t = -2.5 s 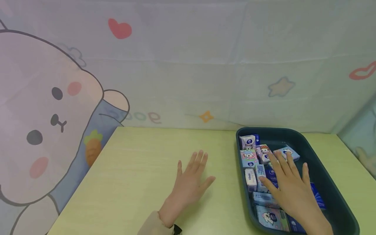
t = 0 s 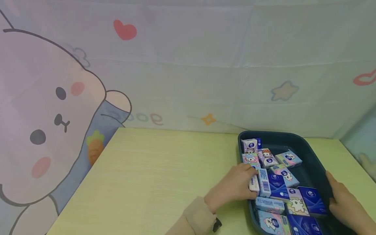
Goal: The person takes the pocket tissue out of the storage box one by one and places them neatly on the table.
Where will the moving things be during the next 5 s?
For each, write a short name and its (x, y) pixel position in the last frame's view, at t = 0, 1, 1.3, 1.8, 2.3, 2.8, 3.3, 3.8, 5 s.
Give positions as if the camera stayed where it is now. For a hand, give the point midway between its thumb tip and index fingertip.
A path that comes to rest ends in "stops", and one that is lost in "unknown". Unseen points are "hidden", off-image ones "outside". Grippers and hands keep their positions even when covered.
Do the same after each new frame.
lilac tissue pack with white cartoon animal: (254, 183) (242, 164) (225, 155) (218, 153) (223, 154) stops
left hand: (251, 180) (238, 160) (220, 151) (216, 150) (218, 150) (219, 157) (221, 157) (219, 156) (260, 173)

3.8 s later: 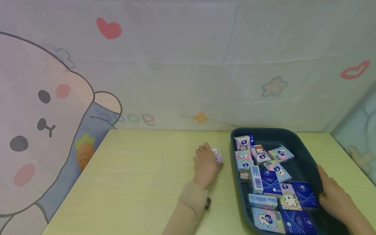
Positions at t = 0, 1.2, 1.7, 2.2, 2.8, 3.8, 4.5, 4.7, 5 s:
light blue tissue pack with yellow cartoon: (256, 179) (256, 179) (257, 179) (257, 179) (252, 174) (233, 164) (214, 155) (210, 152) (204, 153)
left hand: (213, 155) (253, 171) (255, 173) (254, 174) (250, 169) (228, 158) (208, 151) (203, 149) (199, 149)

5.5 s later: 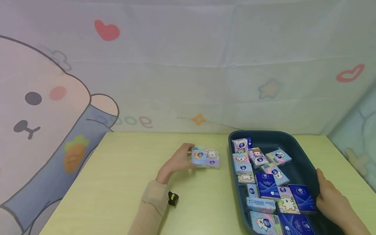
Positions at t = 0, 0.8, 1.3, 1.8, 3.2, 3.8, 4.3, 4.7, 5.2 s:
left hand: (193, 153) (193, 154) (192, 154) (192, 154) (221, 152) (238, 157) (241, 159) stops

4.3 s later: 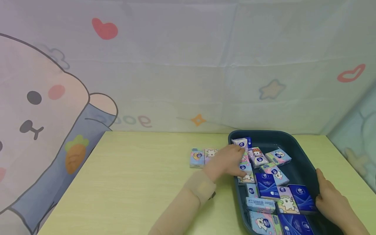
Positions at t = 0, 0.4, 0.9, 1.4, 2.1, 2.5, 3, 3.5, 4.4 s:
blue and pink cartoon tissue pack: (245, 163) (246, 163) (246, 163) (247, 160) (223, 151) (203, 150) (190, 152) (184, 155) (185, 157)
left hand: (240, 159) (239, 160) (241, 160) (243, 156) (221, 147) (202, 146) (189, 149) (184, 150) (185, 152)

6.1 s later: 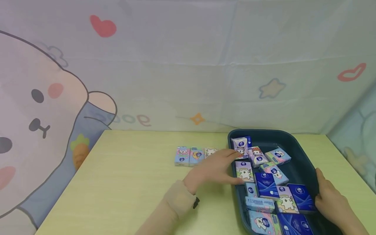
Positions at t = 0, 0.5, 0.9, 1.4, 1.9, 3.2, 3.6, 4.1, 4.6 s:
lilac and yellow tissue pack with white cartoon animal: (244, 172) (248, 174) (249, 174) (250, 175) (250, 174) (225, 157) (199, 151) (181, 152) (172, 152)
left hand: (237, 163) (241, 170) (239, 171) (240, 171) (242, 169) (223, 153) (198, 150) (179, 148) (172, 148)

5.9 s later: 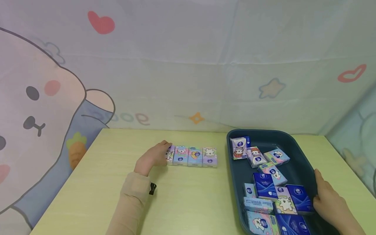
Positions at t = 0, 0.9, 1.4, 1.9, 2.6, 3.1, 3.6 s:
light blue pastel tissue pack: (258, 205) (258, 205) (258, 205) (258, 205) (262, 205) (263, 205) (257, 192)
left hand: (169, 150) (183, 148) (218, 163) (251, 193) (251, 199) (251, 199) (246, 187)

